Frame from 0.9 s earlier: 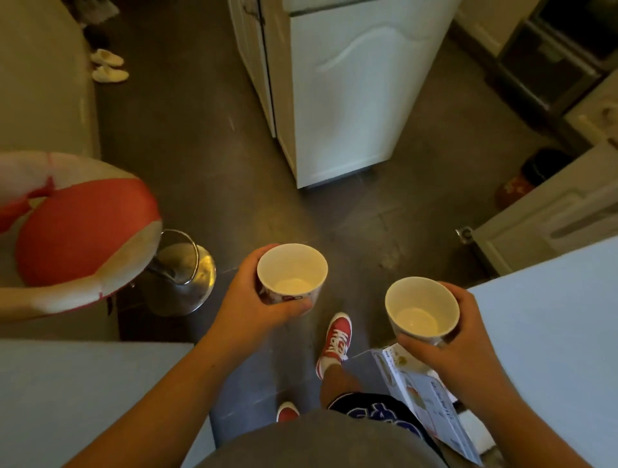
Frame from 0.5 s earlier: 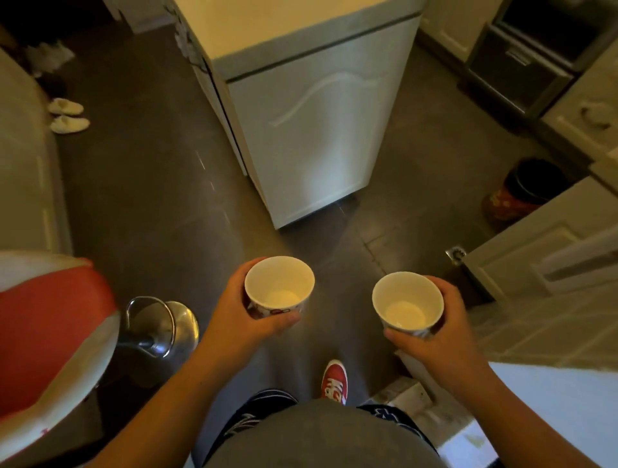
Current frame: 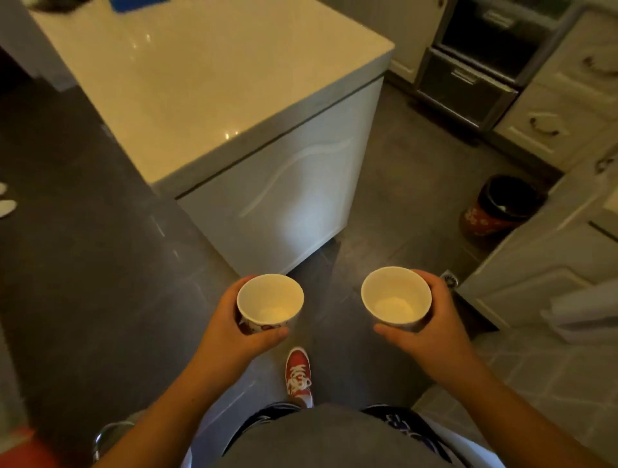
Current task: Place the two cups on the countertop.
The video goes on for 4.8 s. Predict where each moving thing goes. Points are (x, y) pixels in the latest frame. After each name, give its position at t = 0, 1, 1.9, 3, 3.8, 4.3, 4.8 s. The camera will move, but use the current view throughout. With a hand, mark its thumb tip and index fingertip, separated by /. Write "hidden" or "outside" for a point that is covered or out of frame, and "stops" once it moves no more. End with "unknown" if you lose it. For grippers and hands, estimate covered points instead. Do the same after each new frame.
white cup with cartoon print: (269, 303) (451, 107) (480, 21) outside outside outside outside
wider white ceramic cup: (396, 299) (537, 126) (548, 28) outside outside outside outside
left hand: (285, 331)/(261, 278) (471, 110)/(454, 85) (498, 16)/(482, 3) outside outside outside outside
right hand: (373, 331)/(406, 274) (512, 147)/(553, 109) (530, 44)/(556, 18) outside outside outside outside

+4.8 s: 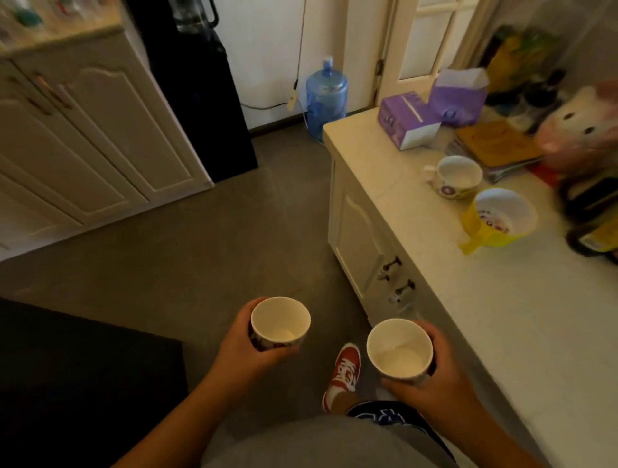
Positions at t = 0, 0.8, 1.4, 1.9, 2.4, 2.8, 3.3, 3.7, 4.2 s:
white cup with cartoon print: (280, 323) (385, 174) (393, 164) (403, 193) (409, 201) stops
wider white ceramic cup: (400, 350) (448, 195) (436, 206) (442, 220) (447, 224) (440, 231) (443, 230) stops
left hand: (296, 353)/(273, 302) (394, 183)/(390, 153) (387, 172)/(405, 142) (395, 204)/(416, 170) (400, 213)/(419, 177) (388, 209)/(407, 172) (375, 198)/(387, 169) stops
right hand: (380, 388)/(404, 323) (422, 209)/(464, 181) (402, 206)/(459, 204) (406, 220)/(468, 217) (409, 222)/(473, 223) (403, 231)/(463, 229) (410, 226)/(465, 230) (412, 221)/(465, 228) (415, 222)/(470, 225)

